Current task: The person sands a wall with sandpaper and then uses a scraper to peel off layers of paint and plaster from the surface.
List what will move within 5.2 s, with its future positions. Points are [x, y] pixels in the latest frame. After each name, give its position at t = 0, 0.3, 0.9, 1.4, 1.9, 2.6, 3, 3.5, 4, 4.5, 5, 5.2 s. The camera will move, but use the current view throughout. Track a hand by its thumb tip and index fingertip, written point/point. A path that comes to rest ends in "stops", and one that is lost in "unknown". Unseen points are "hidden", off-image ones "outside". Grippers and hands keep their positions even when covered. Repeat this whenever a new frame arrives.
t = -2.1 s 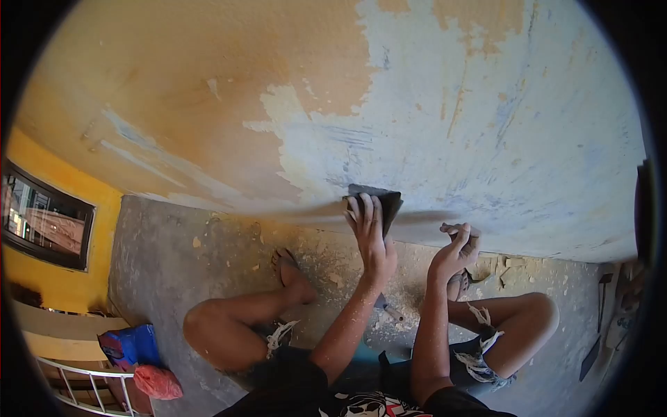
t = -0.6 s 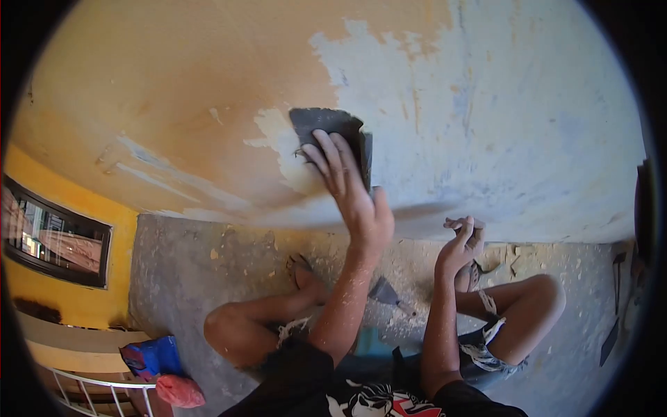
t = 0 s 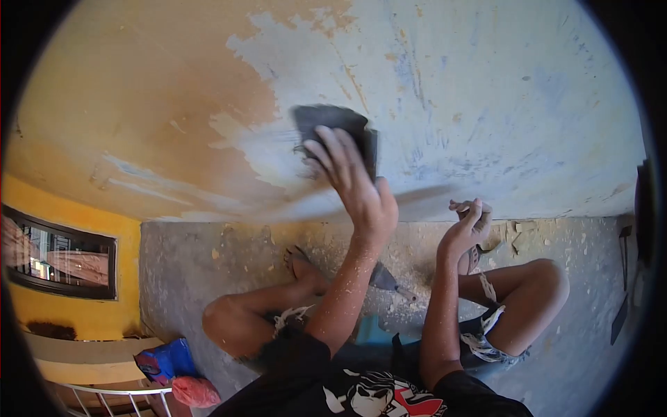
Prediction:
dark folded sandpaper sheet: [338, 136] [317, 112] [352, 72] [395, 52] [395, 89] [418, 96] [440, 85] [459, 47] hidden outside outside hidden
left hand: [378, 183]/[340, 141] [372, 168]/[330, 125] [396, 154]/[357, 81] [427, 132]/[398, 37] [412, 155]/[389, 67] [435, 165]/[421, 81] [448, 152]/[442, 60] [463, 144]/[474, 35] unknown
right hand: [478, 206]/[469, 210] [482, 207]/[473, 212] [487, 202]/[477, 207] [498, 199]/[488, 203] [503, 200]/[492, 204] [502, 208]/[491, 212] [498, 201]/[488, 204] [497, 207]/[485, 211] [505, 213]/[494, 218] [518, 211]/[506, 216] [509, 204]/[496, 209] [504, 209]/[491, 216]

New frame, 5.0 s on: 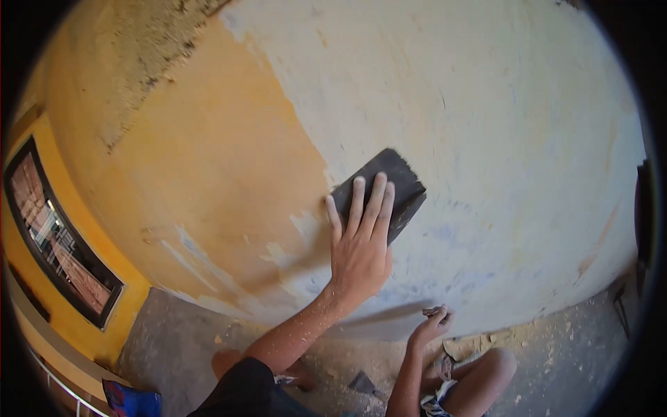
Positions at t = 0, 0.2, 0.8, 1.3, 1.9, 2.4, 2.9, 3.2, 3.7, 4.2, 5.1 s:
dark folded sandpaper sheet: [380, 193] [370, 106] [373, 65] [410, 108] [404, 25] [346, 320] [303, 342] [307, 352] [323, 367] [327, 371] [327, 371]
metal paint scraper: [364, 385] [364, 385] [364, 385] [364, 385] [364, 385] [364, 385] [364, 385] [364, 385] [364, 384] [364, 384] [332, 329]
left hand: [379, 240]/[386, 187] [381, 164]/[381, 98] [365, 116]/[381, 56] [409, 156]/[424, 99] [413, 90]/[424, 27] [326, 338]/[340, 323] [276, 342]/[283, 340] [284, 343]/[291, 345] [283, 360]/[280, 352] [274, 357]/[272, 349] [325, 319]/[334, 321]
right hand: [449, 306]/[440, 311] [445, 310]/[435, 315] [460, 314]/[450, 318] [454, 312]/[445, 318] [463, 314]/[454, 319] [377, 329]/[371, 309] [303, 341]/[304, 336] [312, 345]/[296, 343] [323, 360]/[324, 361] [370, 396]/[384, 384] [337, 339]/[333, 351]

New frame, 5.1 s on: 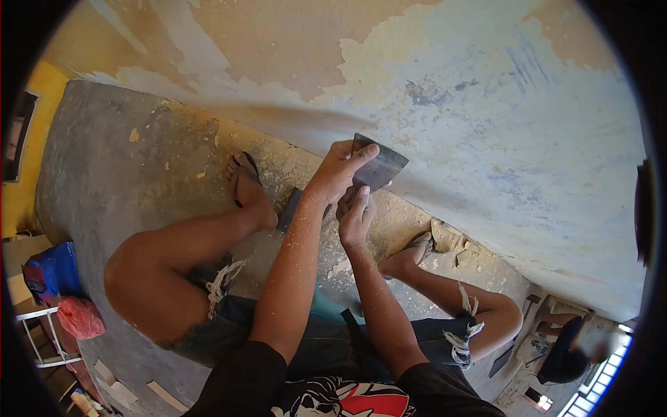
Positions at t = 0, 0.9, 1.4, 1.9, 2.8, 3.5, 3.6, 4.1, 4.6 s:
metal paint scraper: [375, 170] [372, 143] [369, 144] [387, 122] [377, 128] [381, 121] [388, 117] [513, 73] [555, 107]
left hand: [375, 148]/[380, 154] [375, 137]/[374, 141] [375, 136]/[375, 139] [391, 122]/[389, 123] [377, 116]/[379, 121] [383, 110]/[386, 116] [398, 102]/[399, 109] [523, 59]/[516, 75] [568, 89]/[547, 111]
right hand: [369, 187]/[349, 202] [363, 164]/[339, 167] [365, 162]/[340, 176] [377, 152]/[346, 166] [373, 159]/[356, 181] [379, 155]/[357, 179] [385, 156]/[363, 178] [489, 146]/[447, 183] [515, 194]/[465, 224]

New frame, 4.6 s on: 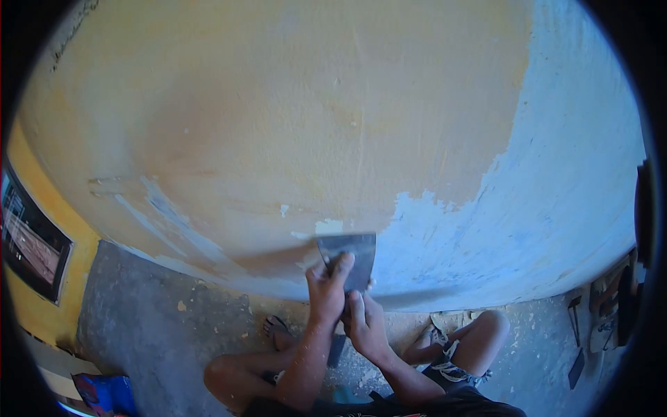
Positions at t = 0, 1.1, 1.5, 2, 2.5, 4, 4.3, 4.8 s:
metal paint scraper: [350, 261] [349, 265] [341, 254] [355, 266] [352, 263] [342, 255] [335, 251] [338, 260]
left hand: [347, 254]/[355, 260] [347, 259]/[354, 261] [337, 250]/[349, 254] [351, 256]/[360, 262] [349, 258]/[357, 264] [338, 249]/[349, 257] stops
right hand: [355, 293]/[347, 310] [358, 295]/[353, 308] [355, 294]/[355, 300] [364, 298]/[361, 312] [357, 302]/[354, 313] [349, 293]/[349, 305] [342, 292]/[344, 303] [341, 294]/[341, 307]

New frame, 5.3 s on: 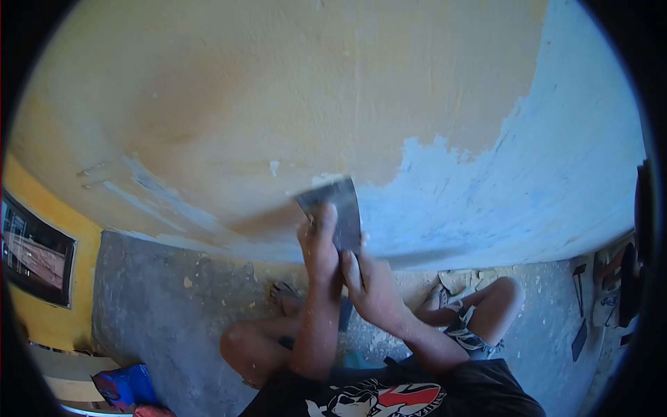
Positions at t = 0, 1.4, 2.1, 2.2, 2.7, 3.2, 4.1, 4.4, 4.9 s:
metal paint scraper: [333, 212] [335, 213] [336, 225] [328, 209] [342, 219] [334, 218] [380, 242] [382, 230] [396, 230]
left hand: [324, 202]/[344, 212] [331, 211]/[344, 219] [328, 213]/[339, 220] [325, 204]/[336, 211] [330, 204]/[344, 213] [328, 210]/[338, 215] [378, 232]/[391, 230] [379, 220]/[393, 219] [387, 219]/[405, 218]
right hand: [345, 256]/[349, 266] [348, 259]/[350, 272] [346, 262]/[350, 274] [342, 252]/[345, 265] [345, 257]/[347, 270] [343, 266]/[342, 273] [396, 288]/[393, 303] [401, 275]/[393, 297] [424, 291]/[425, 287]

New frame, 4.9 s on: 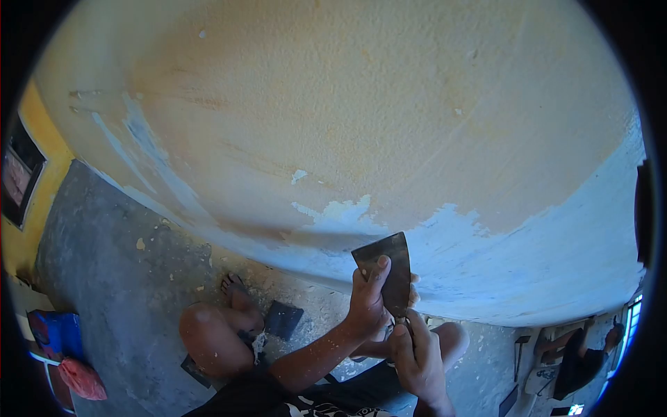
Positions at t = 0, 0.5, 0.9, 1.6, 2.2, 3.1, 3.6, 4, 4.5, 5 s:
metal paint scraper: [387, 269] [387, 263] [386, 263] [390, 265] [384, 261] [377, 259] [357, 243] [373, 256] [359, 250] [406, 268]
left hand: [381, 256]/[396, 259] [381, 255]/[400, 258] [371, 249]/[392, 251] [379, 252]/[400, 259] [377, 251]/[397, 258] [368, 246]/[389, 252] [349, 237]/[374, 244] [359, 239]/[382, 247] [344, 239]/[370, 243] [402, 258]/[419, 260]
right hand: [399, 331]/[399, 327] [403, 313]/[398, 317] [399, 313]/[394, 311] [400, 309]/[396, 315] [395, 311]/[393, 316] [388, 314]/[386, 319] [375, 304]/[372, 303] [382, 307]/[379, 308] [372, 304]/[370, 305] [414, 321]/[410, 328]

